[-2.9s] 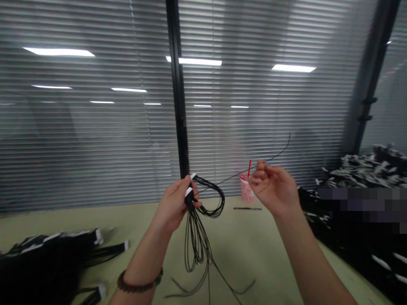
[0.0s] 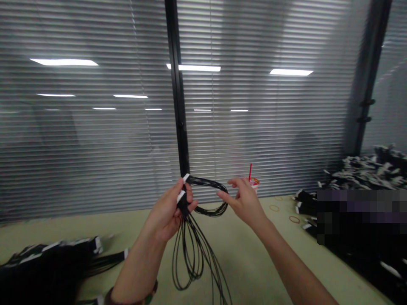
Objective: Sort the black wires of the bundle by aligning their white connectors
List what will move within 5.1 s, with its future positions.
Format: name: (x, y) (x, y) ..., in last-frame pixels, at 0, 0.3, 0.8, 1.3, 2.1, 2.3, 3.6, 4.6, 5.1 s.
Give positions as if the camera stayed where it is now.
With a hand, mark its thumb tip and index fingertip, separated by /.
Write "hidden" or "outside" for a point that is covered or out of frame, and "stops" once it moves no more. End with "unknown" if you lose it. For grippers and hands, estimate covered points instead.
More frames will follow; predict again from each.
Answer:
black wire bundle with white connectors: (184, 209) (192, 210) (193, 210) (191, 210) (186, 208) (187, 209) (196, 221) stops
left hand: (186, 182)/(190, 188) (191, 181)/(196, 189) (189, 181)/(197, 188) (186, 179)/(194, 187) (184, 179)/(188, 187) (187, 182)/(190, 189) (206, 191)/(209, 203) stops
right hand: (220, 192)/(228, 186) (207, 211)/(212, 222) (203, 214)/(204, 226) (207, 213)/(206, 218) (224, 207)/(217, 200) (263, 177)/(254, 174) (213, 207)/(213, 217) (212, 208)/(213, 216) (211, 206)/(211, 212)

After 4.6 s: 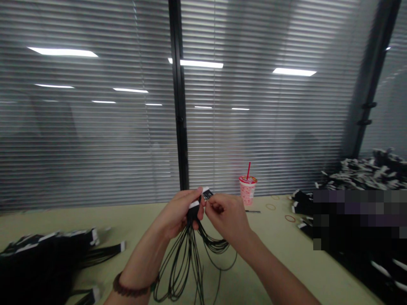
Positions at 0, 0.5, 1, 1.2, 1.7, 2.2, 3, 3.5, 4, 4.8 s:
black wire bundle with white connectors: (191, 219) (192, 217) (170, 206) (171, 205) (188, 206) (192, 208) (182, 205) (186, 210) (190, 215) (192, 216)
left hand: (204, 187)/(206, 204) (203, 186)/(205, 201) (176, 173)/(179, 184) (178, 174)/(181, 184) (190, 177)/(194, 187) (191, 177)/(196, 186) (183, 180)/(187, 187) (192, 184)/(196, 191) (200, 185)/(204, 197) (202, 187)/(206, 200)
right hand: (209, 204)/(210, 212) (207, 202)/(208, 208) (211, 196)/(226, 201) (215, 194)/(231, 202) (200, 215)/(201, 223) (201, 214)/(198, 219) (251, 192)/(241, 192) (282, 164)/(277, 159) (214, 206)/(216, 213) (212, 205)/(214, 212)

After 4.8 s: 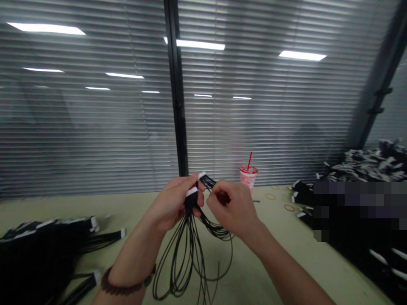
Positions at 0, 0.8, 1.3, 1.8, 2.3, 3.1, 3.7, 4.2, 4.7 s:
black wire bundle with white connectors: (189, 206) (187, 202) (180, 199) (183, 197) (186, 197) (185, 194) (174, 192) (177, 192) (180, 197)
left hand: (201, 176)/(205, 190) (196, 173)/(199, 184) (187, 170)/(191, 182) (189, 167)/(193, 179) (189, 166)/(195, 177) (184, 162)/(190, 173) (174, 164)/(181, 172) (177, 168)/(182, 173) (187, 167)/(191, 177)
right hand: (211, 195)/(213, 202) (214, 194)/(218, 181) (221, 180)/(235, 188) (208, 190)/(217, 194) (196, 206)/(198, 214) (201, 202)/(203, 207) (330, 159)/(321, 157) (294, 160)/(294, 153) (242, 175)/(237, 179)

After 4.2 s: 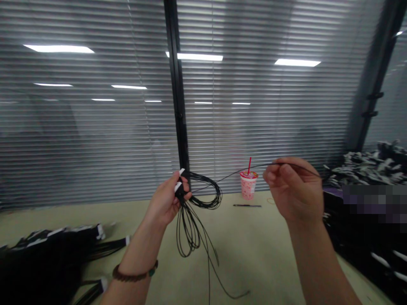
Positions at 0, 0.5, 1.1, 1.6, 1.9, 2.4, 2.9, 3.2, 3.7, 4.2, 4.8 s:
black wire bundle with white connectors: (181, 198) (184, 203) (187, 209) (187, 209) (187, 208) (189, 209) (197, 216) stops
left hand: (180, 175)/(185, 180) (189, 174)/(193, 184) (197, 177)/(201, 192) (195, 176)/(200, 190) (194, 175)/(199, 190) (197, 177)/(200, 191) (207, 183)/(209, 201) (206, 182)/(209, 202) (202, 180)/(207, 197) stops
right hand: (283, 167)/(284, 161) (239, 181)/(235, 184) (213, 202)/(212, 213) (212, 203)/(213, 210) (210, 203)/(212, 210) (211, 202)/(212, 210) (211, 197)/(214, 209) (212, 199)/(212, 210) (212, 200)/(213, 211) (212, 199)/(213, 209) (212, 196)/(211, 207)

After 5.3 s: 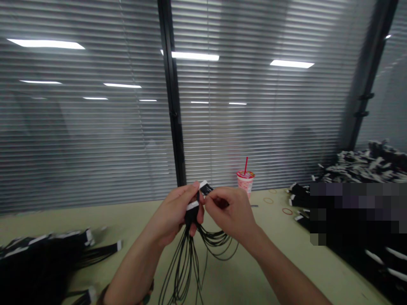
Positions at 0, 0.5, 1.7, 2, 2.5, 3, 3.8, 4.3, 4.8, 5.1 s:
black wire bundle with white connectors: (190, 219) (192, 220) (177, 202) (182, 203) (179, 202) (181, 202) (178, 203) (187, 211) (188, 214) (189, 215)
left hand: (200, 183)/(204, 200) (204, 185)/(206, 206) (179, 174)/(185, 183) (182, 173)/(187, 183) (177, 171)/(185, 181) (177, 170)/(186, 180) (178, 177)/(183, 183) (193, 181)/(199, 193) (197, 181)/(202, 196) (198, 181)/(203, 197)
right hand: (207, 198)/(209, 211) (205, 198)/(209, 211) (194, 209)/(198, 214) (189, 213)/(193, 213) (189, 214)/(191, 222) (193, 208)/(193, 215) (275, 161)/(265, 162) (220, 186)/(220, 184) (210, 201)/(211, 214) (210, 202)/(211, 215)

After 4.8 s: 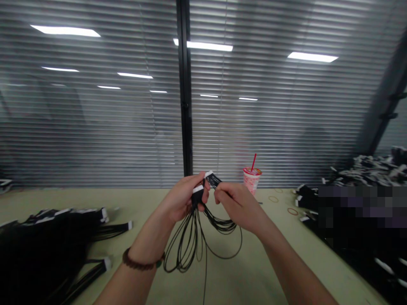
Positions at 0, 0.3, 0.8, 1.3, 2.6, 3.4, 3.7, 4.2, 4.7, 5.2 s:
black wire bundle with white connectors: (196, 202) (196, 204) (196, 204) (197, 204) (200, 207) (197, 204) (166, 193) (169, 197) (174, 192) (195, 194)
left hand: (206, 172)/(210, 187) (207, 172)/(211, 188) (207, 172)/(210, 188) (208, 172)/(211, 188) (213, 175)/(215, 192) (206, 171)/(210, 187) (173, 159)/(179, 172) (179, 165)/(182, 181) (179, 162)/(184, 173) (193, 161)/(200, 173)
right hand: (218, 192)/(218, 205) (218, 193)/(218, 206) (218, 193)/(217, 205) (216, 192)/(212, 204) (215, 189)/(216, 201) (213, 190)/(216, 193) (215, 190)/(221, 183) (219, 182)/(228, 191) (213, 191)/(222, 202) (204, 204)/(204, 213)

